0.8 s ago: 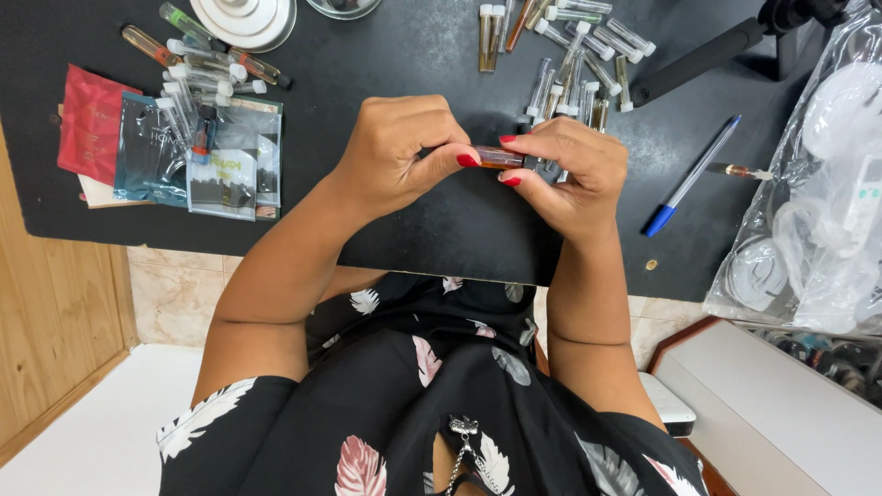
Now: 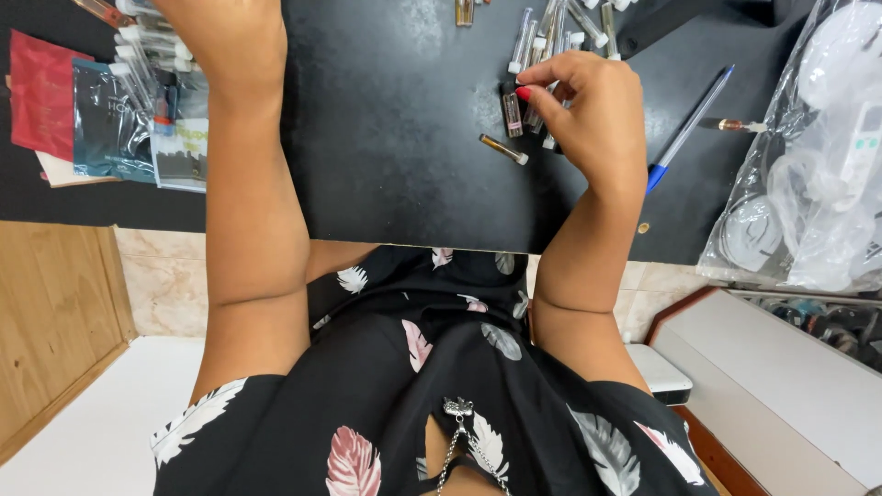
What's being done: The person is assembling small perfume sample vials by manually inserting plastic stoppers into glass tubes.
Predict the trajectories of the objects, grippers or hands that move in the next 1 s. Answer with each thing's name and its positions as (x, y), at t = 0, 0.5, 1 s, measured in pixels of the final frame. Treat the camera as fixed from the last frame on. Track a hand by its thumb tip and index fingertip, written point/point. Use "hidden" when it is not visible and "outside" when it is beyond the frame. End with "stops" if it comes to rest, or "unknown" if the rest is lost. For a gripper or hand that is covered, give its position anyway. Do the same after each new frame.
clear perfume vial with pink label and black cap: (513, 110) (496, 111) (502, 82)
left hand: outside/(246, 18) outside/(313, 37) (481, 96)/(469, 63)
right hand: (525, 89)/(522, 86) (504, 117)/(497, 91) (528, 69)/(540, 68)

